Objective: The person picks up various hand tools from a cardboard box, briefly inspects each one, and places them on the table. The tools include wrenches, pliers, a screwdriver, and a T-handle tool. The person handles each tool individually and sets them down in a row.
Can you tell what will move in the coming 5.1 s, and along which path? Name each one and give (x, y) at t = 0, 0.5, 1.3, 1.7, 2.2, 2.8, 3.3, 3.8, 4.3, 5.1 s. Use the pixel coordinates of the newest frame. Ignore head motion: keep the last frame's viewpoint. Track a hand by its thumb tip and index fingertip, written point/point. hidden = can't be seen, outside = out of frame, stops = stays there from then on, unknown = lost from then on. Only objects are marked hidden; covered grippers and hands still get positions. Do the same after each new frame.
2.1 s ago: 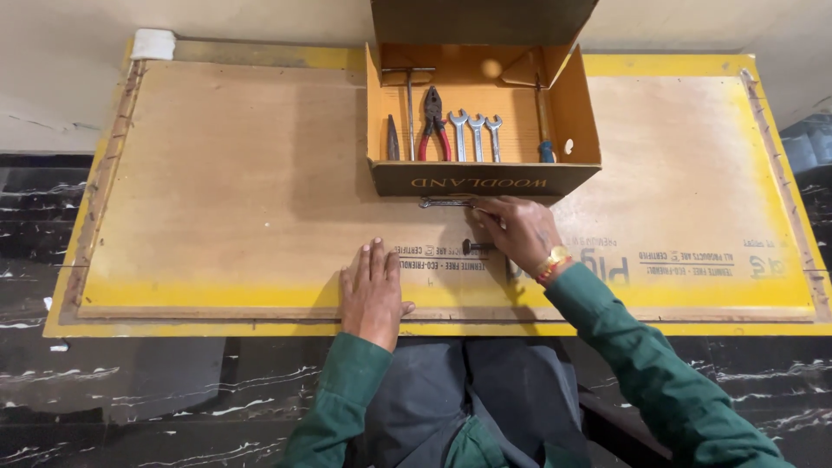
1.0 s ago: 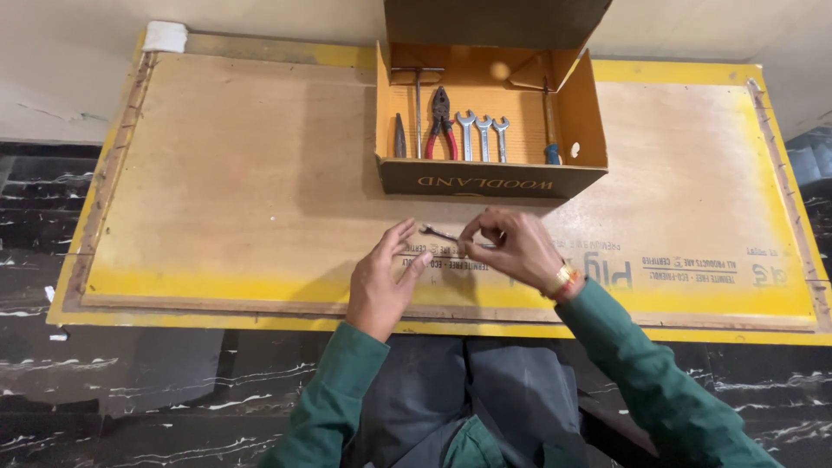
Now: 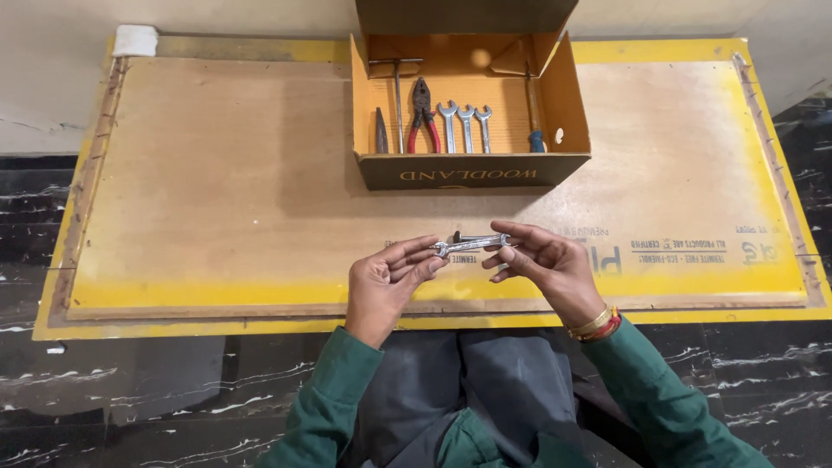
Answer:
small silver open-end wrench: (472, 243) (470, 252) (461, 254) (457, 267) (449, 262) (493, 245) (501, 112) (498, 138) (495, 135) (491, 138)
left hand: (433, 264)/(434, 238) (445, 272)/(445, 245) (428, 261)/(436, 251) (429, 257)/(431, 263) (425, 253)/(428, 243) (443, 271)/(437, 252) (387, 289)/(377, 251) (384, 289)/(377, 251) (410, 233)/(376, 169) (422, 233)/(387, 156)
right hand: (505, 252)/(495, 225) (494, 260)/(481, 237) (504, 256)/(493, 242) (496, 264)/(487, 260) (484, 277)/(471, 276) (499, 250)/(491, 235) (501, 108)/(504, 102) (498, 140)/(510, 132) (492, 138)/(503, 134) (493, 142)/(500, 131)

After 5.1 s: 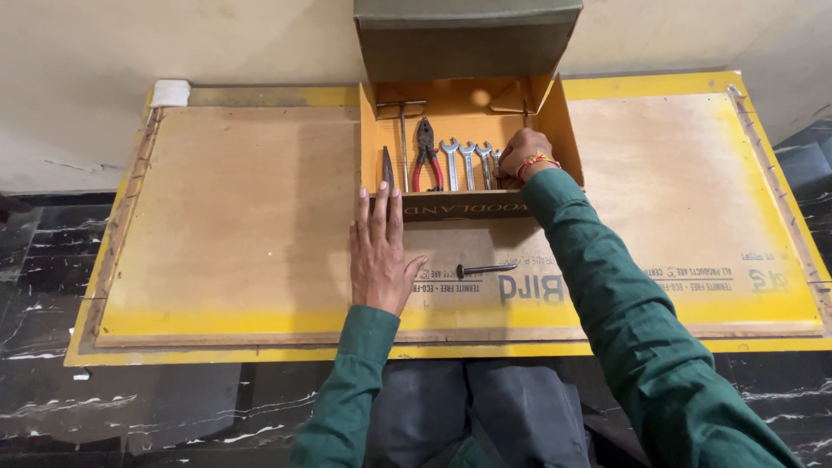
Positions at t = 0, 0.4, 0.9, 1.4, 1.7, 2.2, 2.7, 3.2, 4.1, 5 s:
dark flat-headed metal spike: (486, 269) (486, 269) (486, 269) (491, 281) (489, 270) (495, 282) (502, 275) (503, 293) (506, 276) (526, 144)
left hand: (429, 261)/(394, 189) (427, 262)/(393, 188) (420, 263)/(400, 185) (451, 285)/(429, 236) (468, 296)/(462, 258) (477, 301)/(477, 279) (503, 342)/(505, 302) (462, 284)/(468, 278) (487, 309)/(493, 305) (430, 317)/(400, 262)
right hand: (498, 171)/(505, 160) (496, 170)/(503, 163) (494, 166)/(495, 162) (497, 284)/(497, 275) (496, 276)/(497, 267) (509, 280)/(506, 267) (502, 282)/(498, 267) (490, 297)/(484, 276) (521, 269)/(528, 237) (527, 106)/(527, 101)

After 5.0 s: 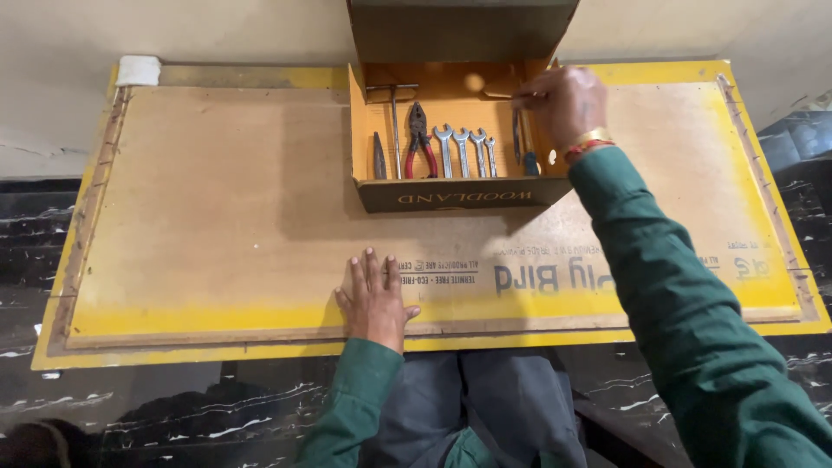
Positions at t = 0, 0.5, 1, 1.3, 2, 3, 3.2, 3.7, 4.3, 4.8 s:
dark flat-headed metal spike: (517, 133) (509, 159) stops
silver T-handle socket wrench: (395, 133) (395, 133) (395, 133) (395, 133) (395, 133) (395, 133) (395, 133) (395, 133) (390, 113) (405, 98)
left hand: (421, 310)/(389, 255) (418, 310)/(388, 256) (416, 311)/(388, 256) (418, 310)/(389, 257) (416, 310)/(389, 257) (409, 307)/(385, 257) (393, 270)/(386, 259) (407, 145)/(403, 140) (389, 143)/(385, 139) (392, 108)/(387, 104)
right hand: (518, 94)/(519, 88) (515, 132)/(509, 129) (509, 144)/(511, 140) (513, 124)/(510, 119) (529, 282)/(556, 235) (534, 289)/(551, 239) stops

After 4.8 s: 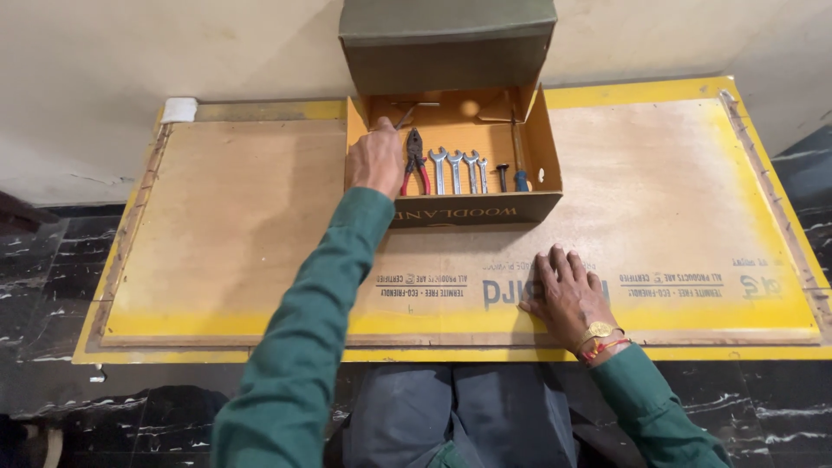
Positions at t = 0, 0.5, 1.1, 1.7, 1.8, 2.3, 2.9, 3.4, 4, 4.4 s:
silver T-handle socket wrench: (399, 126) (470, 216) (462, 259) (447, 256) (443, 258) (442, 260) (447, 253) (444, 262) (462, 300) (458, 293)
left hand: (386, 135)/(383, 132) (416, 243)/(419, 262) (397, 281)/(402, 271) (372, 269)/(382, 255) (372, 269)/(381, 257) (368, 267)/(381, 260) (366, 265)/(374, 253) (374, 271)/(375, 246) (437, 317)/(431, 291) (429, 308)/(425, 282)
right hand: (524, 305)/(543, 253) (516, 281)/(547, 222) (552, 254)/(548, 229) (535, 268)/(531, 245) (532, 271)/(528, 244) (524, 281)/(524, 240) (518, 294)/(531, 229) (536, 273)/(530, 246) (500, 297)/(485, 283) (501, 294)/(488, 279)

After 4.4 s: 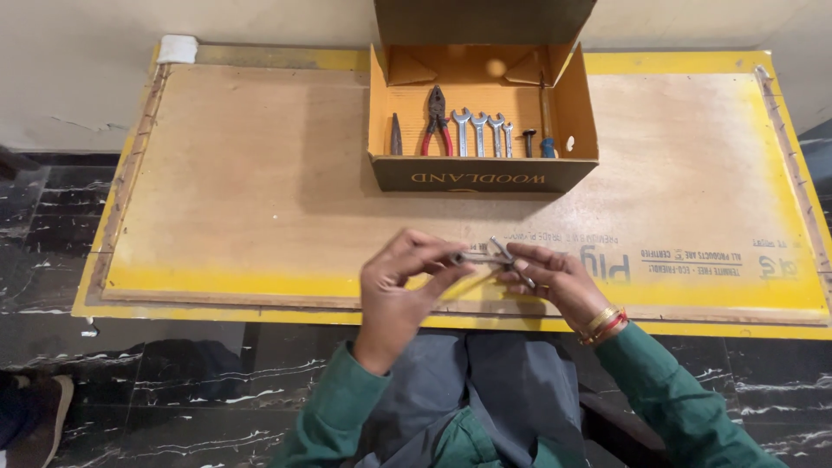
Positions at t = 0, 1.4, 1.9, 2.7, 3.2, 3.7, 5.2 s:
silver T-handle socket wrench: (484, 259) (511, 219) stops
red-handled pliers: (435, 120) (435, 120) (435, 120) (435, 120) (433, 123) (440, 104) (490, 215)
left hand: (464, 270)/(461, 243) (471, 258)/(432, 210) (465, 270)/(443, 225) (426, 136)/(425, 124) (425, 142)/(419, 135) (424, 103)/(424, 106) (464, 265)/(463, 235)
right hand: (523, 263)/(509, 248) (564, 234)/(593, 198) (544, 266)/(575, 221) (553, 276)/(562, 222) (553, 276)/(564, 224) (551, 272)/(565, 224) (521, 275)/(505, 272)

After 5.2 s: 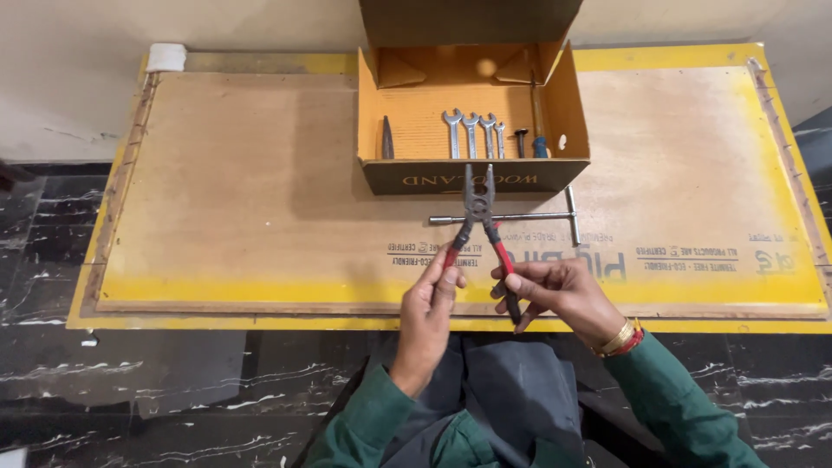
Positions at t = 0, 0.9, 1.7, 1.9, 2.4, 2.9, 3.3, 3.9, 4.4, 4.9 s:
red-handled pliers: (478, 221) (486, 247) (484, 236) (492, 246) (499, 251) (496, 255) (486, 257) (444, 218) (437, 204) (437, 209)
left hand: (454, 272)/(452, 241) (468, 291)/(483, 269) (453, 287)/(452, 254) (471, 295)/(468, 260) (475, 306)/(485, 270) (472, 306)/(472, 267) (475, 326)/(450, 270) (419, 263)/(423, 208) (397, 226)/(410, 188) (398, 224)/(411, 195)
right hand: (511, 281)/(495, 277) (501, 290)/(483, 289) (494, 292)/(483, 295) (496, 288)/(483, 277) (492, 296)/(475, 286) (487, 296)/(477, 289) (477, 304)/(471, 296) (484, 289)/(475, 291) (478, 299)/(470, 303) (494, 286)/(489, 279)

